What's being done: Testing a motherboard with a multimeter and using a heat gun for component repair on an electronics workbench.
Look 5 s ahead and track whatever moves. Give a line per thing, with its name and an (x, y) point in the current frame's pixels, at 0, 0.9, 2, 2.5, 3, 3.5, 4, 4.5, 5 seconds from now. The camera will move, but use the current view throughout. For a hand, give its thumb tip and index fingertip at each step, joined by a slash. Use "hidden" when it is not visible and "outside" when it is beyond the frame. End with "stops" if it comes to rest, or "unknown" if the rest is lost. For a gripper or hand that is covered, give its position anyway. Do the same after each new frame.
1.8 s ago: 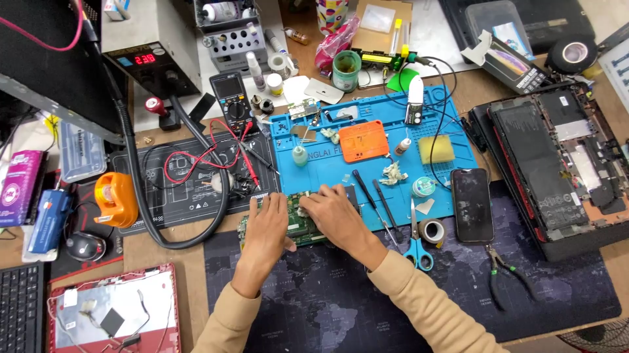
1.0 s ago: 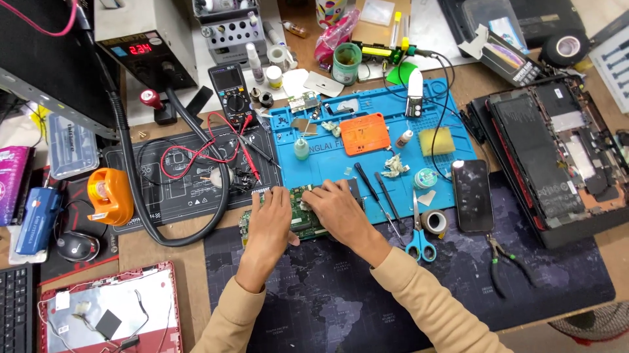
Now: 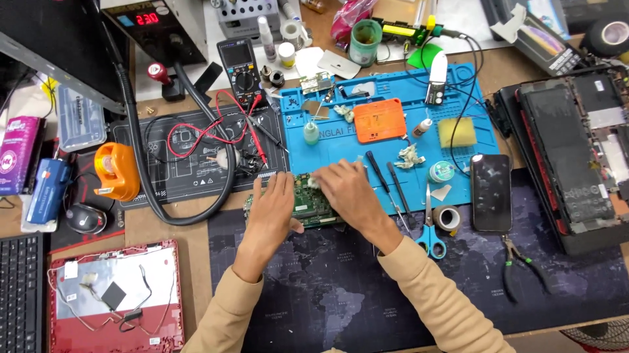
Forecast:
right hand: (317, 181)/(313, 178) (315, 188)/(314, 188) (319, 186)/(316, 186) (321, 189)/(317, 189) (322, 188)/(317, 189) (319, 187)/(318, 190) (315, 187)/(313, 188) stops

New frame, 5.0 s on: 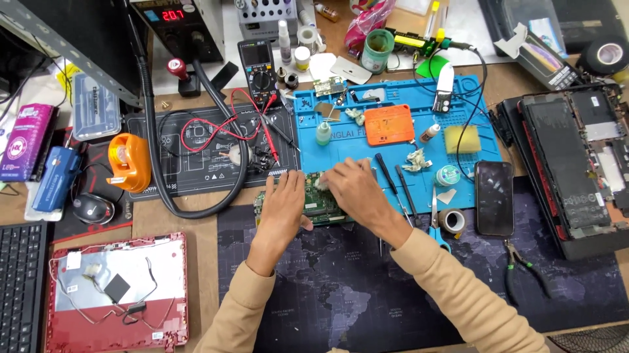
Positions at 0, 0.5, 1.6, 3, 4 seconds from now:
green laptop motherboard: (303, 201) (303, 201) (303, 201) (303, 200) (273, 198)
small crumpled white tissue: (321, 182) (325, 188) (331, 186) (348, 137) (348, 116)
left hand: (310, 226)/(300, 177) (312, 231)/(300, 181) (312, 223)/(299, 176) (313, 231)/(303, 176) (280, 227)/(272, 171)
right hand: (325, 181)/(326, 183) (325, 188)/(324, 192) (321, 189)/(319, 188) (361, 149)/(352, 134) (297, 232)/(283, 168)

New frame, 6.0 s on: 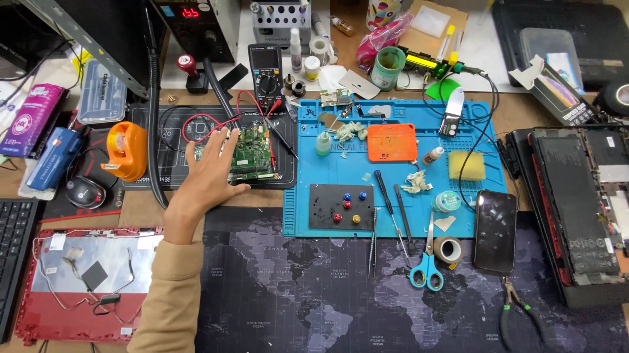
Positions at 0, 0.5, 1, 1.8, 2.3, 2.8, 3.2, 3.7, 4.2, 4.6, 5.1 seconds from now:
green laptop motherboard: (236, 154) (229, 158) (234, 164) (254, 233) (287, 216) stops
red multimeter probe: (271, 151) (271, 151) (271, 146) (270, 139) (348, 221) (315, 241) (292, 209) (299, 218) (307, 228) stops
black multimeter probe: (283, 142) (283, 142) (283, 142) (277, 136) (346, 204) (323, 245) (356, 214) (362, 227) (355, 236) stops
left hand: (248, 191)/(237, 133) (239, 191)/(227, 133) (239, 194)/(232, 135) (257, 267)/(255, 207) (292, 249)/(291, 189) (334, 257)/(342, 239) (299, 211)/(306, 200) (311, 214)/(311, 208) (319, 220)/(322, 214) stops

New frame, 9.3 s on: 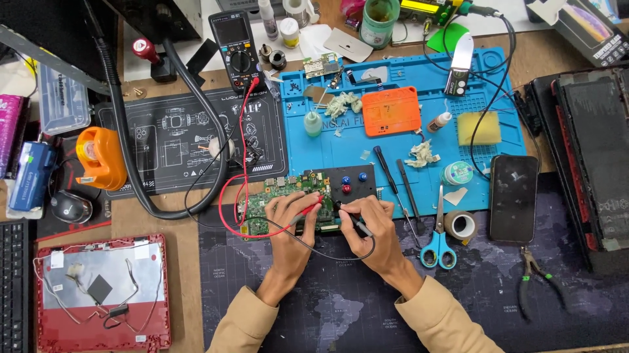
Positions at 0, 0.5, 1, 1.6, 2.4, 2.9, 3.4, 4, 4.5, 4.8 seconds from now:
red multimeter probe: (305, 211) (304, 211) (298, 211) (231, 202) (235, 212) (236, 212) (226, 215) (234, 219) (209, 215) (205, 214)
black multimeter probe: (359, 224) (359, 223) (354, 226) (318, 195) (291, 200) (292, 197) (288, 205) (290, 205) (281, 205) (279, 205)
left hand: (317, 203)/(320, 199) (317, 204)/(319, 201) (312, 206)/(313, 203) (247, 202)/(246, 199) (247, 206)/(247, 203) (248, 206)/(247, 203) (241, 210)/(241, 206) (250, 214)/(250, 211) (221, 210)/(225, 206) (215, 210)/(221, 206)
right hand: (341, 211)/(342, 213) (343, 211)/(343, 214) (336, 214)/(338, 218) (303, 195)/(300, 199) (276, 199)/(275, 199) (277, 198)/(277, 199) (271, 204)/(272, 207) (276, 205)/(278, 210) (267, 207)/(266, 211) (265, 205)/(265, 209)

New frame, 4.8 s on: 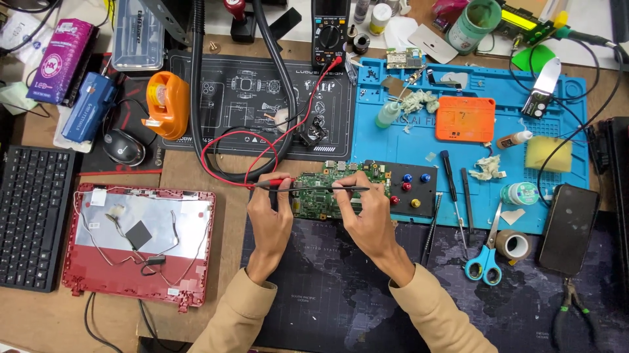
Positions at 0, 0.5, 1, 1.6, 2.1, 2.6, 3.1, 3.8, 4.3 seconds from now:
red multimeter probe: (273, 182) (275, 182) (275, 183) (275, 184) (276, 184) (276, 183) (276, 184) (302, 196) (304, 191)
black multimeter probe: (352, 188) (351, 186) (339, 195) (339, 191) (335, 179) (337, 196) (337, 196) (373, 194) (363, 186)
left hand: (285, 180)/(289, 178) (286, 179)/(290, 177) (288, 181)/(291, 179) (288, 180)/(291, 178) (286, 181)/(290, 178) (289, 180)/(292, 178) (289, 181)/(292, 179) (317, 192)/(318, 189) (318, 186)/(318, 184)
right hand: (338, 186)/(336, 190) (338, 185)/(336, 190) (323, 193)/(324, 195) (324, 189)/(323, 191) (322, 181)/(321, 187) (324, 198)/(324, 204) (322, 198)/(325, 206) (357, 188)/(354, 193) (347, 182)/(345, 186)

